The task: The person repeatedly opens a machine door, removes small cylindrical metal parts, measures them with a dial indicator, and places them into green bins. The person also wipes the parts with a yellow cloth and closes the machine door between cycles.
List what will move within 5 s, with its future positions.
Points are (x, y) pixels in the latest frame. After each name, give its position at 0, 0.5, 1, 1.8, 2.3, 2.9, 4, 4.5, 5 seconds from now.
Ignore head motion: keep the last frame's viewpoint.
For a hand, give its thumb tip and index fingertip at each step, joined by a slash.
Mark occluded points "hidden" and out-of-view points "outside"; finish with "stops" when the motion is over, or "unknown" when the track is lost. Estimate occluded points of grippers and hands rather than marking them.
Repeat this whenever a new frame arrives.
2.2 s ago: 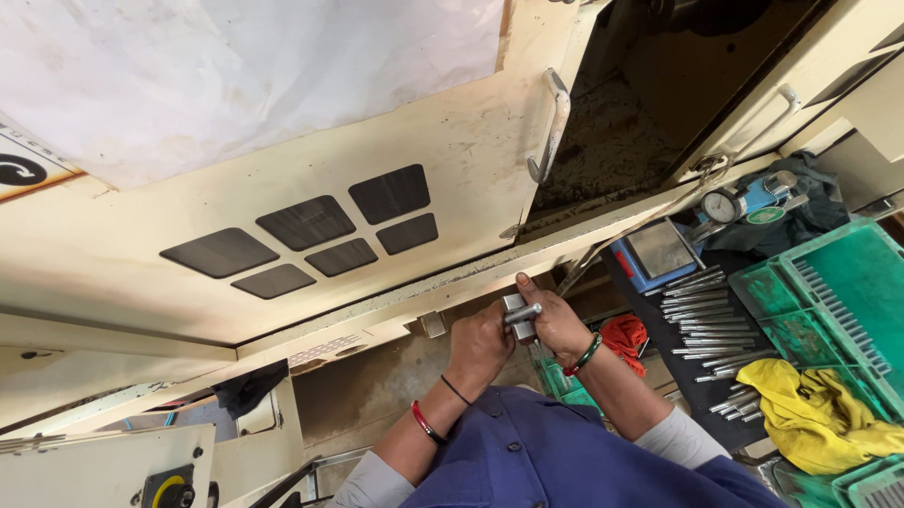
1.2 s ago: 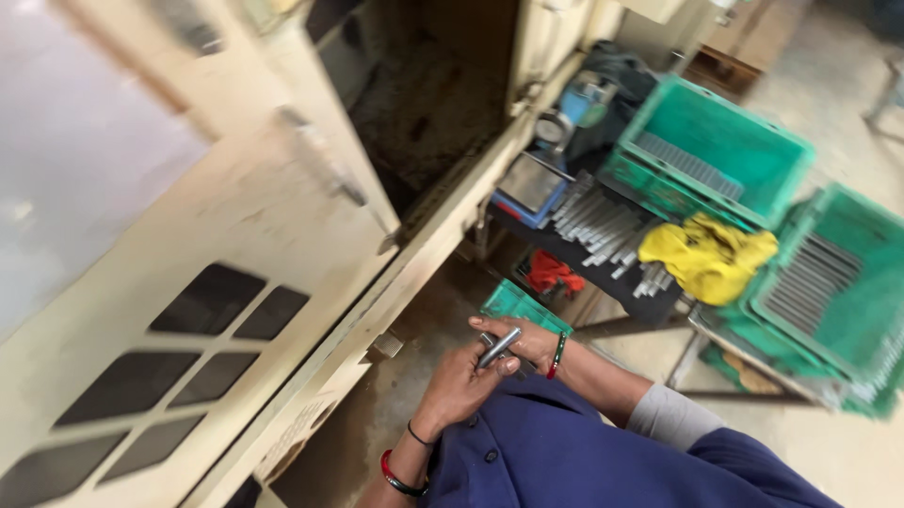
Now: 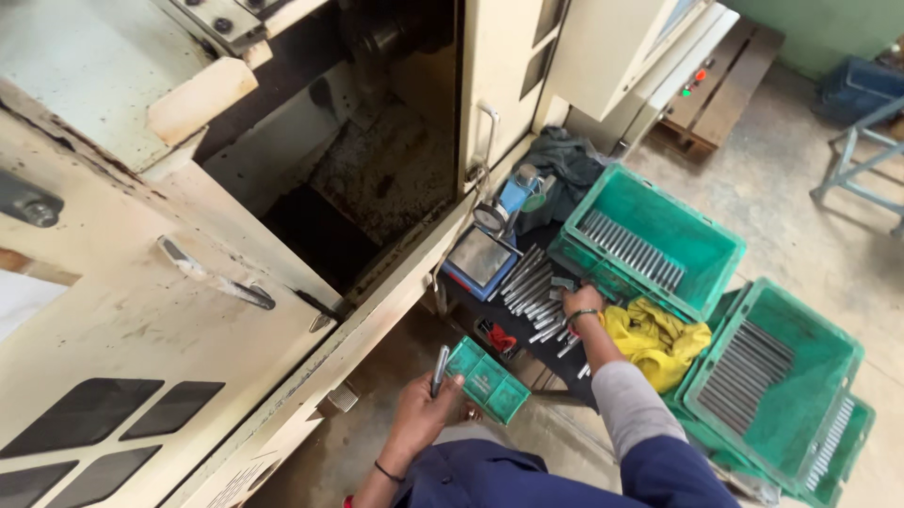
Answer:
machined steel rod: (439, 370) (479, 312) (482, 270) (482, 265) (481, 263) (483, 253) (481, 253) (481, 254) (522, 306)
left hand: (458, 379)/(450, 393) (468, 336)/(468, 326) (479, 273)/(477, 273) (478, 277)/(476, 269) (478, 272)/(476, 267) (479, 266)/(476, 262) (479, 261)/(477, 260) (481, 264)/(481, 254) (516, 306)/(516, 301)
right hand: (555, 280)/(577, 278) (465, 326)/(464, 318) (480, 270)/(484, 263) (477, 275)/(482, 264) (477, 271)/(481, 261) (478, 264)/(483, 251) (479, 261)/(485, 247) (480, 266)/(489, 246) (514, 314)/(530, 305)

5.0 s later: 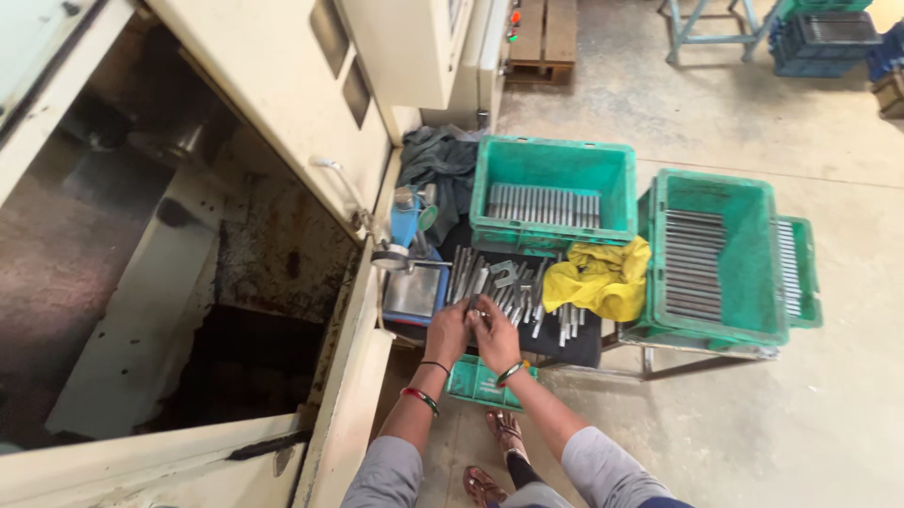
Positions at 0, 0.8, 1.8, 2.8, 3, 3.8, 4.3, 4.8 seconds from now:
machined steel rod: (475, 303) (590, 195) hidden hidden hidden hidden hidden hidden
steel rod blank: hidden hidden hidden (518, 311) (500, 321) (588, 268) (515, 332) (411, 422)
yellow cloth: (599, 278) (599, 278) (599, 278) (599, 278) (599, 278) (590, 270) (482, 428) (400, 472)
left hand: (469, 307)/(468, 302) (532, 222)/(544, 215) (530, 237)/(541, 217) (422, 415)/(420, 405) (432, 408)/(431, 398) (443, 400)/(443, 392) (485, 392)/(465, 366) (377, 448)/(378, 429)
right hand: (471, 316)/(482, 298) (577, 210)/(585, 214) (572, 209)/(576, 210) (497, 318)/(515, 306) (493, 302)/(491, 305) (600, 275)/(603, 273) (470, 377)/(459, 382) (411, 462)/(398, 459)

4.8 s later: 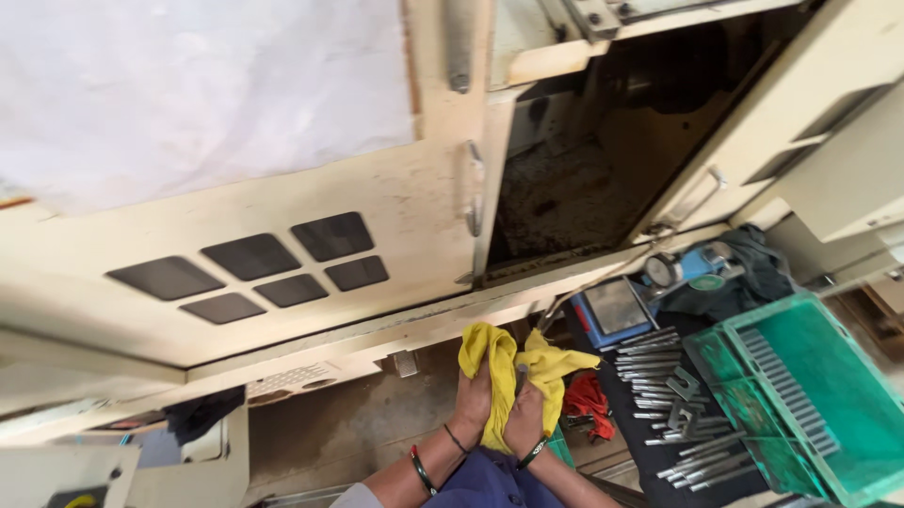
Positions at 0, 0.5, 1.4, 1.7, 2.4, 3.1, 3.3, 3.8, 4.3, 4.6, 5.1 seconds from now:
steel rod blank: (523, 373) (501, 373) (451, 374) (461, 377) (544, 392) (623, 406) hidden hidden hidden hidden hidden
yellow cloth: (516, 378) (457, 328) (400, 396) (391, 406) (508, 392) (552, 374) (571, 387) (827, 309) (733, 276) stops
left hand: (492, 355)/(501, 349) (459, 318)/(468, 299) (425, 381)/(429, 361) (398, 380)/(407, 362) (518, 372)/(498, 330) (542, 347)/(550, 352) (566, 372)/(577, 371) (533, 371)/(536, 344) (505, 354)/(504, 342) (503, 342)/(503, 335) (506, 330)/(506, 327)
right hand: (494, 388)/(490, 377) (479, 389)/(484, 351) (420, 370)/(410, 372) (452, 350)/(423, 345) (518, 360)/(509, 352) (586, 399)/(603, 374) (560, 407)/(570, 379) (810, 316)/(842, 323) (709, 288)/(742, 278) (698, 300)/(735, 262) (766, 295)/(805, 282)

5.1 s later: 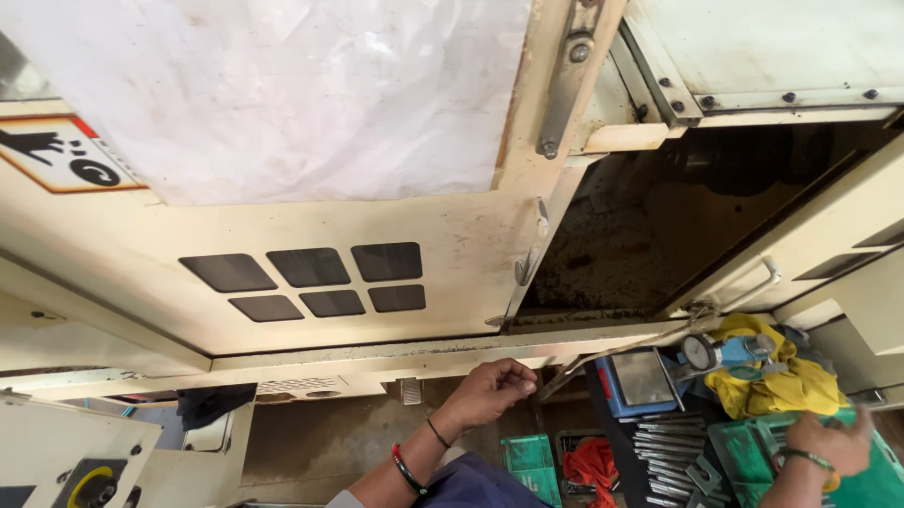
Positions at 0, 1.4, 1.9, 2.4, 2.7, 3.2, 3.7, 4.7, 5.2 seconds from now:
left hand: (531, 386)/(531, 382) (564, 312)/(560, 301) stops
right hand: (810, 402)/(855, 398) (533, 265)/(513, 277) (516, 276)/(504, 278) (499, 291)/(490, 281) (499, 289)/(491, 281) (498, 284)/(492, 273) (507, 283)/(496, 269) (511, 277)/(499, 279) (511, 275)/(499, 277)

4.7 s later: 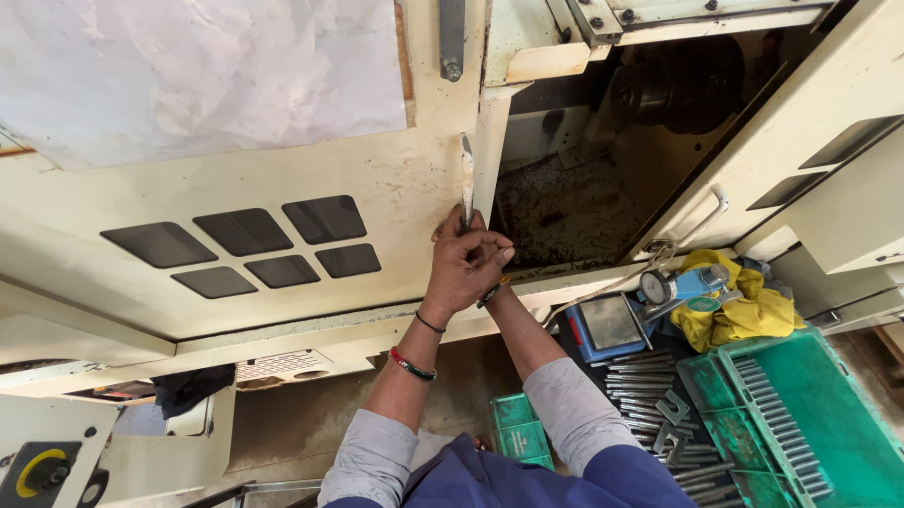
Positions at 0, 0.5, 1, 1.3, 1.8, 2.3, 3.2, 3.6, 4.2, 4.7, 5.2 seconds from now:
left hand: (511, 255)/(504, 244) (511, 254)/(504, 243) (508, 257)/(502, 246) (506, 257)/(500, 245) (506, 254)/(501, 244) (484, 234)/(459, 201) (466, 215)/(482, 205) stops
right hand: (464, 228)/(453, 232) (463, 226)/(452, 230) (464, 229)/(454, 229) (469, 222)/(455, 223) (475, 219)/(456, 224) (462, 226)/(454, 213) (443, 241)/(452, 233) (446, 241)/(451, 232) (444, 243)/(454, 219) stops

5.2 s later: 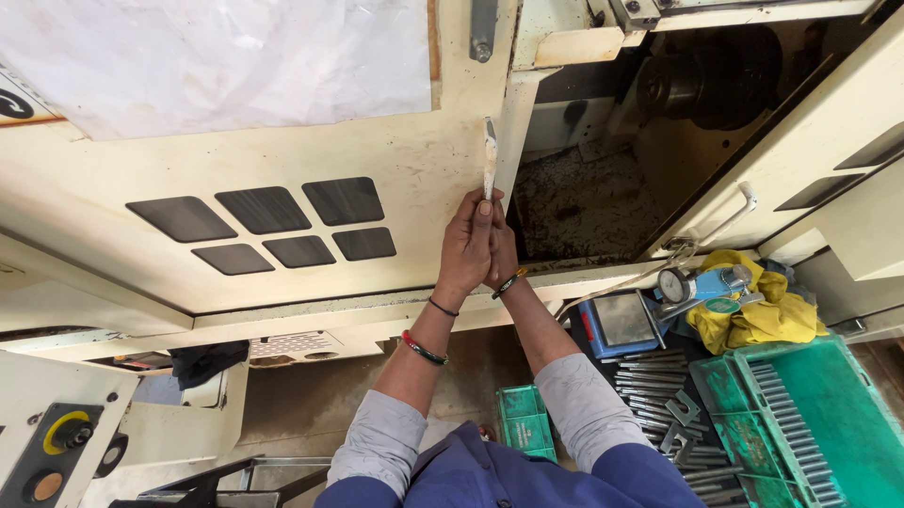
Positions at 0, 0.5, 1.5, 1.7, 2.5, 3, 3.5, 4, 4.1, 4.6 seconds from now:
steel rod blank: hidden hidden hidden hidden hidden hidden (384, 274) (343, 206) (330, 189) (296, 162)
cream sliding machine door: (270, 137) (270, 137) (270, 137) (270, 137) (274, 135) (248, 137) (130, 150) outside outside outside
left hand: (488, 205)/(502, 195) (487, 207)/(503, 197) (486, 206)/(501, 198) (486, 205)/(501, 197) (493, 165)/(507, 185) (449, 173)/(467, 195) (282, 192)/(314, 211) (164, 209)/(195, 224) (154, 214)/(183, 226) (103, 223)/(136, 236)
right hand: (462, 230)/(470, 212) (461, 234)/(470, 215) (461, 232)/(478, 203) (459, 232)/(479, 196) (448, 241)/(460, 209) (443, 250)/(442, 220) (389, 218)/(382, 233) (361, 176)/(354, 188) (348, 156)/(343, 173) (286, 102)/(302, 119)

